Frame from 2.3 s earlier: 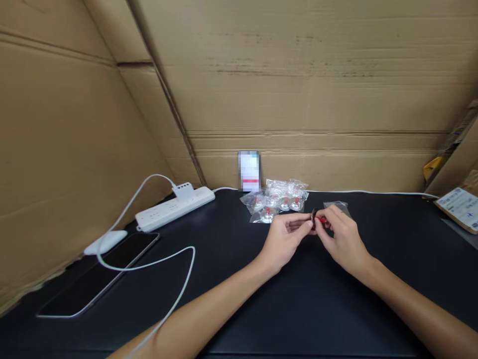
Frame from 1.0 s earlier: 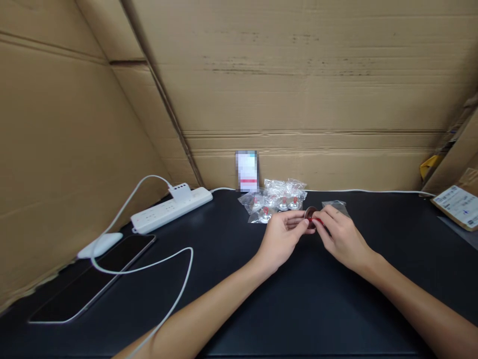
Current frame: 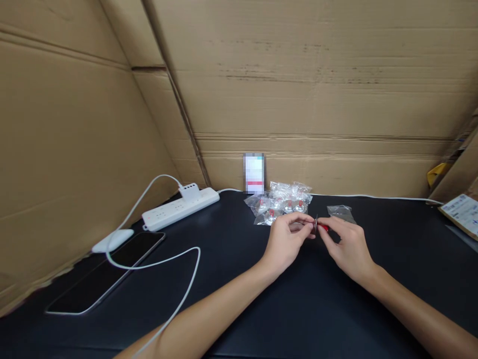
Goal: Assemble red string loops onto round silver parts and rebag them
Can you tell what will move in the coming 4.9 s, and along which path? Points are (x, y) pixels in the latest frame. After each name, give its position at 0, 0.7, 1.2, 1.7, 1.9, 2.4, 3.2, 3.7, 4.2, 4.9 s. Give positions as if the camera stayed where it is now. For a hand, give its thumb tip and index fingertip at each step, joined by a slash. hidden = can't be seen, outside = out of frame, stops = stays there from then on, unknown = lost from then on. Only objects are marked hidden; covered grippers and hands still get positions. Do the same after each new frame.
left hand: (318, 225)/(316, 224) (312, 231)/(320, 233) (316, 228)/(320, 228) (322, 230)/(320, 226) (323, 229)/(321, 224) (322, 230)/(320, 226) (316, 233)/(313, 230) (311, 235)/(308, 229) (311, 231)/(307, 227) (301, 234)/(303, 232)
right hand: (322, 227)/(315, 226) (314, 233)/(317, 239) (314, 229)/(317, 234) (317, 231)/(319, 233) (319, 229)/(318, 231) (320, 231)/(315, 232) (317, 232)/(315, 237) (310, 243)/(310, 221) (316, 241)/(313, 232) (326, 214)/(319, 220)

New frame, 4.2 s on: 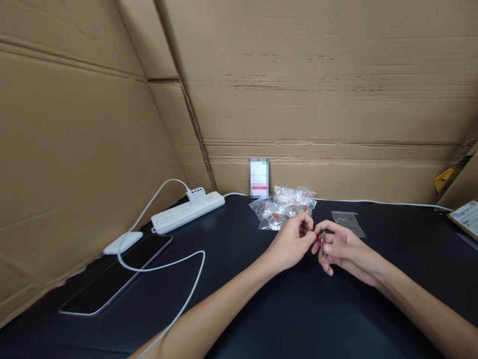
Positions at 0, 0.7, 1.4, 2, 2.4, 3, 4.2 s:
round silver part with red string loop: (322, 240) (327, 225) (314, 227) (317, 225) (317, 223) (320, 226) (304, 255)
left hand: (316, 235)/(313, 231) (307, 238)/(308, 236) (314, 219)/(319, 226) (313, 218)/(320, 216) (317, 217)/(319, 211) (321, 224)/(318, 211) (313, 249)/(325, 235)
right hand: (322, 245)/(318, 236) (332, 218)/(325, 225) (323, 234)/(318, 219) (323, 234)/(318, 217) (327, 227)/(326, 221) (324, 228)/(328, 237) (319, 258)/(300, 243)

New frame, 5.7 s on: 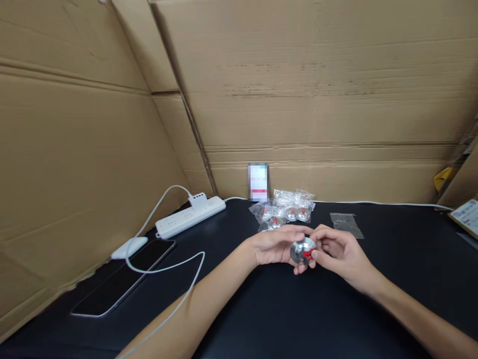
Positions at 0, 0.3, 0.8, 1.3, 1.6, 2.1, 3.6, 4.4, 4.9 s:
round silver part with red string loop: (302, 250) (305, 250) (309, 236) (353, 204) (346, 211) (330, 222) (332, 214) (325, 242) (321, 233)
small clear plastic bag: (347, 224) (347, 224) (347, 224) (347, 224) (345, 224) (322, 228) (320, 231) (326, 246) (334, 229)
left hand: (306, 236)/(321, 240) (308, 234)/(323, 239) (308, 218)/(321, 236) (345, 222)/(331, 223) (339, 222)/(333, 212) (324, 223)/(324, 224) (316, 231)/(325, 213) (334, 241)/(335, 227) (327, 221)/(329, 208)
right hand: (312, 254)/(311, 249) (312, 248)/(311, 246) (318, 232)/(317, 239) (359, 203)/(357, 208) (353, 210)/(353, 215) (337, 221)/(338, 224) (341, 213)/(341, 217) (330, 236)/(335, 242) (343, 213)/(339, 211)

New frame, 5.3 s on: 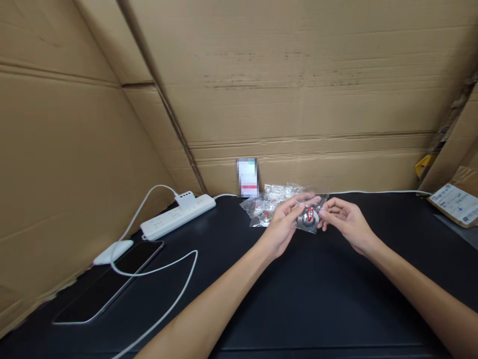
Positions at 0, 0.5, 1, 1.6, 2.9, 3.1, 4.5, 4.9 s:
round silver part with red string loop: (308, 217) (316, 223) (314, 228) (313, 231) (312, 234) (315, 239) (301, 228) (335, 200)
small clear plastic bag: (311, 213) (314, 216) (310, 224) (310, 226) (311, 231) (311, 234) (298, 225) (332, 198)
left hand: (308, 204)/(315, 195) (312, 207)/(313, 209) (306, 211)/(311, 208) (307, 208)/(308, 200) (314, 220)/(314, 224) (313, 222)/(312, 230) (297, 211)/(298, 217) (295, 211)/(297, 213)
right hand: (320, 212)/(324, 214) (322, 212)/(324, 212) (323, 211)/(321, 207) (324, 210)/(317, 205) (315, 224)/(315, 226) (314, 227)/(315, 231) (308, 232)/(305, 230) (339, 204)/(342, 207)

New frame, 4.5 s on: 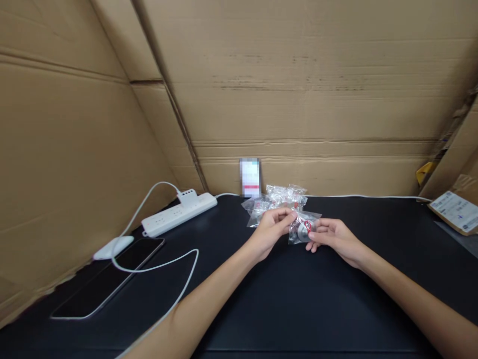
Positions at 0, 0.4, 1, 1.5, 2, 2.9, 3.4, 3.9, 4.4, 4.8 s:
round silver part with red string loop: (305, 230) (336, 204) (360, 204) (362, 204) stops
small clear plastic bag: (303, 227) (333, 202) (353, 201) (363, 201) stops
small clear plastic bag: hidden hidden (292, 209) (292, 209) (292, 209) (293, 208) (297, 220) (297, 219) (294, 211) (299, 211)
round silver part with red string loop: hidden hidden (292, 211) (292, 211) (292, 211) (293, 211) (295, 220) (290, 221) (281, 213) (291, 209)
left hand: (299, 214)/(299, 220) (298, 213)/(299, 216) (303, 223)/(302, 229) (303, 224)/(302, 230) (287, 219)/(290, 223) (291, 227)/(293, 230) (302, 222)/(298, 211) (301, 218)/(303, 219) (290, 209)/(292, 208) (292, 211)/(291, 214)
right hand: (310, 235)/(306, 233) (340, 208)/(343, 211) (359, 204)/(362, 198) (359, 208)/(361, 203) (336, 213)/(334, 207) (307, 204)/(308, 207) (317, 205)/(315, 215) (313, 207)/(314, 208) (317, 205)/(316, 205) (314, 208)/(309, 210)

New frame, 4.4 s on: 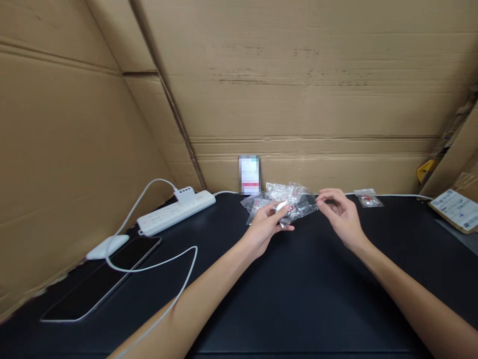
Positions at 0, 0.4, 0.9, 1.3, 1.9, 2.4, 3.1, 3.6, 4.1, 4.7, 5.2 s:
small clear plastic bag: (298, 208) (303, 209) (302, 212) (299, 217) (302, 214) (301, 217) (298, 215) (296, 215) (296, 218) (289, 219) (296, 209)
round silver part with red string loop: (285, 210) (294, 207) (294, 209) (295, 216) (295, 213) (298, 215) (300, 215) (297, 215) (299, 218) (320, 209) (312, 222)
left hand: (291, 206)/(293, 206) (294, 209)/(292, 212) (294, 214)/(290, 209) (298, 216)/(293, 215) (297, 214)/(290, 212) (297, 215)/(292, 211) (296, 214)/(294, 212) (296, 214)/(292, 212) (296, 212)/(293, 212) (277, 214)/(276, 210) (311, 237)/(314, 213)
right hand: (320, 203)/(318, 203) (316, 206)/(311, 208) (310, 213)/(307, 209) (302, 223)/(300, 221) (303, 221)/(302, 210) (302, 223)/(303, 215) (302, 224)/(301, 211) (301, 226)/(302, 220) (304, 222)/(305, 217) (322, 206)/(325, 209) (309, 218)/(311, 223)

